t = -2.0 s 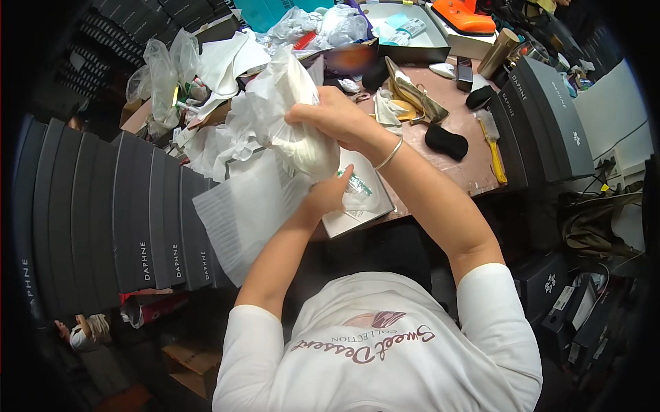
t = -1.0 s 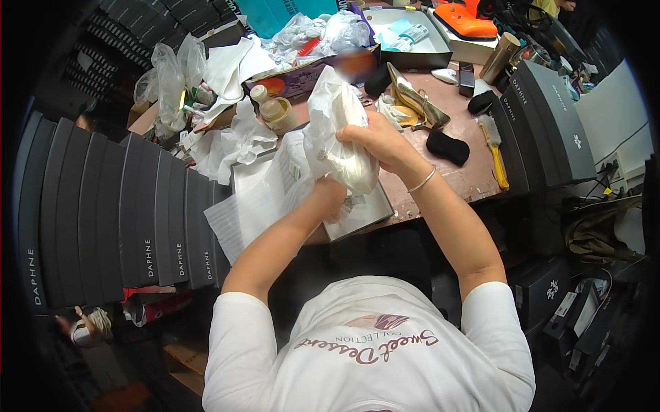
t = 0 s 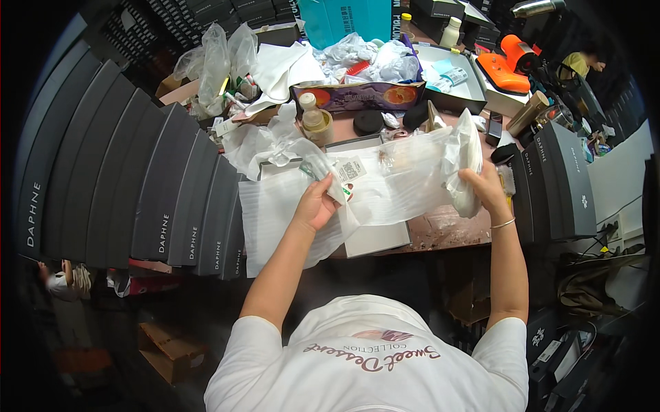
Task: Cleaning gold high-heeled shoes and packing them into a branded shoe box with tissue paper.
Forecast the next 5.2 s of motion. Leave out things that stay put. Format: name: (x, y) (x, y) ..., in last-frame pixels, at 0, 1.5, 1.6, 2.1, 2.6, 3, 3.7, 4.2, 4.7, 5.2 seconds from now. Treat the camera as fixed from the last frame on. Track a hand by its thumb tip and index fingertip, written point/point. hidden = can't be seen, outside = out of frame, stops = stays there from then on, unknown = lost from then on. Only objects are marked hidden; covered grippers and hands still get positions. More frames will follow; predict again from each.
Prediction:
shoe wrapped in a white bag: (464, 165) (358, 198) (356, 192) (343, 195) (343, 195) (343, 195) (343, 195) hidden hidden hidden
gold high-heeled shoe: (437, 121) (437, 121) (437, 121) (437, 121) (437, 121) (442, 127) (444, 126) (345, 220) (330, 228) (316, 249)
translucent white shoe bag: (260, 142) (260, 142) (260, 142) (260, 142) (260, 142) (260, 142) (268, 144) (269, 157) (308, 211) (297, 198)
white foam wrapping sheet: (345, 196) (332, 206) (331, 201) (333, 203) (379, 194) (377, 213) (362, 203) stops
left hand: (329, 173)/(341, 170) (301, 220)/(305, 211) (304, 226)/(305, 213) (308, 255)/(312, 244) (363, 212)/(354, 196) (363, 234)/(354, 216) (282, 155)/(280, 156) (257, 162)/(256, 160) (280, 235)/(273, 224) (266, 220)/(265, 210)
right hand: (463, 173)/(460, 162) (355, 219)/(362, 206) (349, 215)/(356, 200) (413, 172)/(414, 161) (396, 143)/(395, 132) (446, 146)/(461, 132) (459, 156)/(462, 150) (394, 250)/(383, 231) (373, 213)/(351, 221) (375, 222)/(346, 236)

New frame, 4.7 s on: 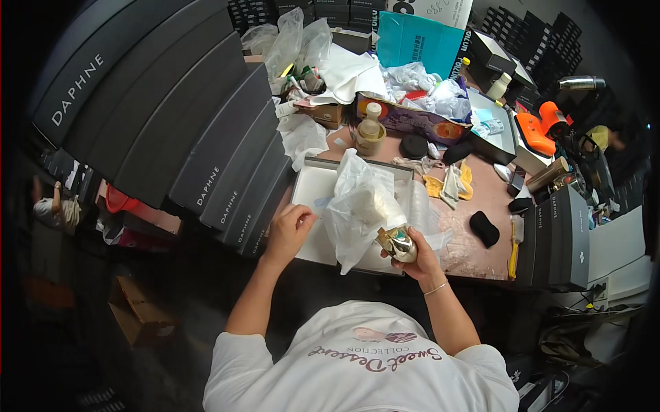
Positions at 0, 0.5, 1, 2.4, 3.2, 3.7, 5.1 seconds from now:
gold high-heeled shoe: (388, 225) (371, 240) (373, 243) hidden hidden hidden (349, 227)
translucent white shoe bag: (357, 208) (353, 192) (341, 190) hidden (387, 200) (400, 211) (349, 227)
white foam wrapping sheet: (415, 214) (415, 214) (415, 214) (415, 214) (415, 214) (415, 214) (400, 225)
left hand: (321, 224)/(315, 211) (314, 205)/(316, 195) (331, 202)/(331, 191) (376, 262)/(370, 244) (395, 311)/(394, 307) (382, 297)/(376, 294) (342, 227)/(344, 210)
right hand: (411, 225)/(388, 227) (411, 234)/(380, 241) (426, 242)/(384, 246) unknown

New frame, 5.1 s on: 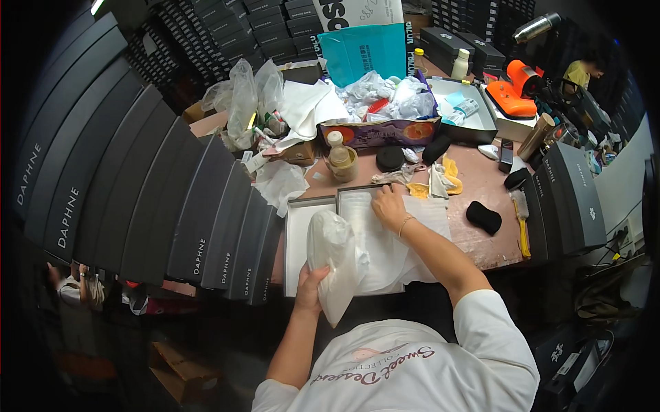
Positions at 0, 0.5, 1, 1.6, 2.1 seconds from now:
gold high-heeled shoe: (334, 263) (381, 227) (376, 240) stops
translucent white shoe bag: (334, 263) (378, 228) (373, 240) stops
white foam wrapping sheet: (392, 242) (406, 244) stops
left hand: (326, 265)/(328, 247) (385, 219)/(378, 215) (355, 264)/(362, 251) (369, 267)/(370, 253) (332, 278)/(325, 271)
right hand: (378, 203)/(377, 199) (392, 203)/(393, 195) (373, 215)/(361, 197) (396, 232)/(392, 218) (406, 256)/(411, 231)

